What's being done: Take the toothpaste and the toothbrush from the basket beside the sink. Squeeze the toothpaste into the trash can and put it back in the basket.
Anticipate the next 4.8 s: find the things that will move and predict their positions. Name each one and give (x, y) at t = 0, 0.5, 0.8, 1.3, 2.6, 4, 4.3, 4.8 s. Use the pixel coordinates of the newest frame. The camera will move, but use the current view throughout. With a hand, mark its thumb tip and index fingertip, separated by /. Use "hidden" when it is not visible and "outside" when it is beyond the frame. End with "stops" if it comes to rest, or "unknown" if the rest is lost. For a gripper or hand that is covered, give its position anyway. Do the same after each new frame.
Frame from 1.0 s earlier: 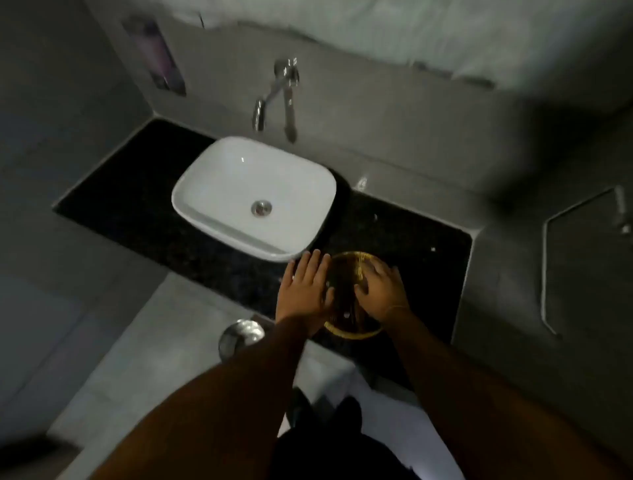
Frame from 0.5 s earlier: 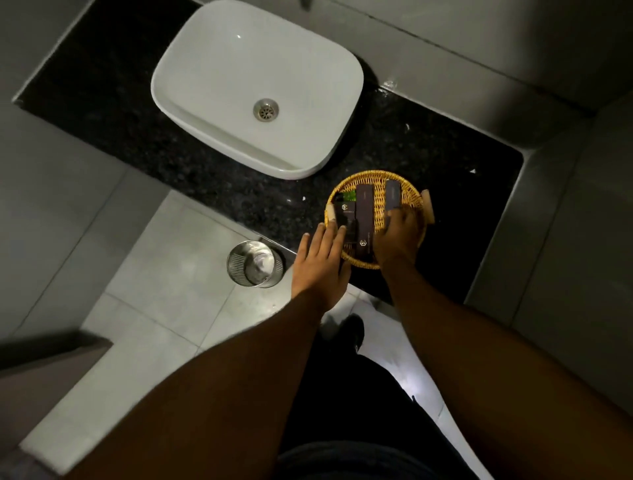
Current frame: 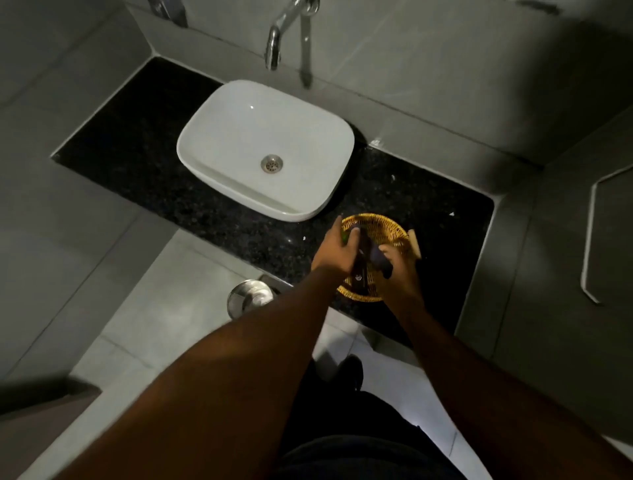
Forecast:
dark slim cardboard box: (380, 260) (373, 245) (366, 249) (360, 252) (330, 254) (295, 258) (277, 276) (240, 320)
white toothbrush: hidden hidden hidden hidden hidden (350, 263) (340, 256) (275, 269)
small blue and red toothpaste tube: hidden hidden hidden hidden hidden (382, 278) (373, 278) (305, 284)
left hand: (357, 229)/(343, 217) (339, 238)/(349, 240) (343, 231)/(344, 239) (335, 234)/(337, 245) (361, 267)/(347, 249) (296, 272)/(294, 253) (287, 281)/(275, 275) (241, 315)/(233, 313)
right hand: (375, 260)/(377, 250) (395, 264)/(389, 247) (387, 267)/(381, 248) (384, 274)/(374, 249) (370, 243)/(360, 248) (371, 258)/(378, 283) (359, 259)/(367, 280) (296, 273)/(305, 287)

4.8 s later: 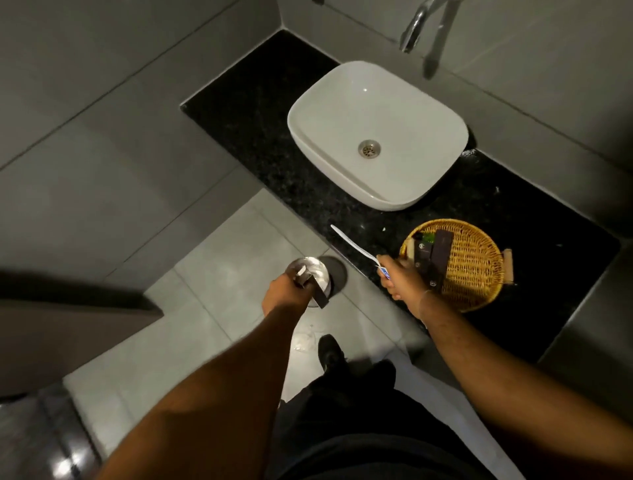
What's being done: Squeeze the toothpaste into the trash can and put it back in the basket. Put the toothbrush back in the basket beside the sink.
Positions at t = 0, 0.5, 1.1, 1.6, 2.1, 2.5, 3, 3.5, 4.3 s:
dark slim cardboard box: (312, 287) (284, 267) hidden hidden hidden hidden hidden hidden hidden
white toothbrush: (359, 248) (330, 253) (362, 250) (409, 253) (463, 255) (459, 257) (451, 265) (461, 280) (466, 272)
small blue and red toothpaste tube: (385, 271) (351, 278) (382, 275) (446, 281) (477, 275) (501, 270) (493, 272) (487, 274) (477, 270)
left hand: (314, 282)/(306, 278) (291, 266)/(289, 272) (289, 227)/(294, 228) (428, 275)/(448, 267) (457, 259)/(457, 267) (455, 259)/(459, 266) (455, 257)/(460, 266) (463, 272)/(460, 275) (466, 258)/(464, 261)
right hand: (379, 257)/(385, 274) (348, 267)/(346, 278) (381, 261)/(381, 278) (448, 265)/(443, 281) (494, 263)/(488, 259) (497, 269)/(495, 272) (495, 274)/(481, 277) (484, 286)/(475, 288) (474, 276)/(480, 287)

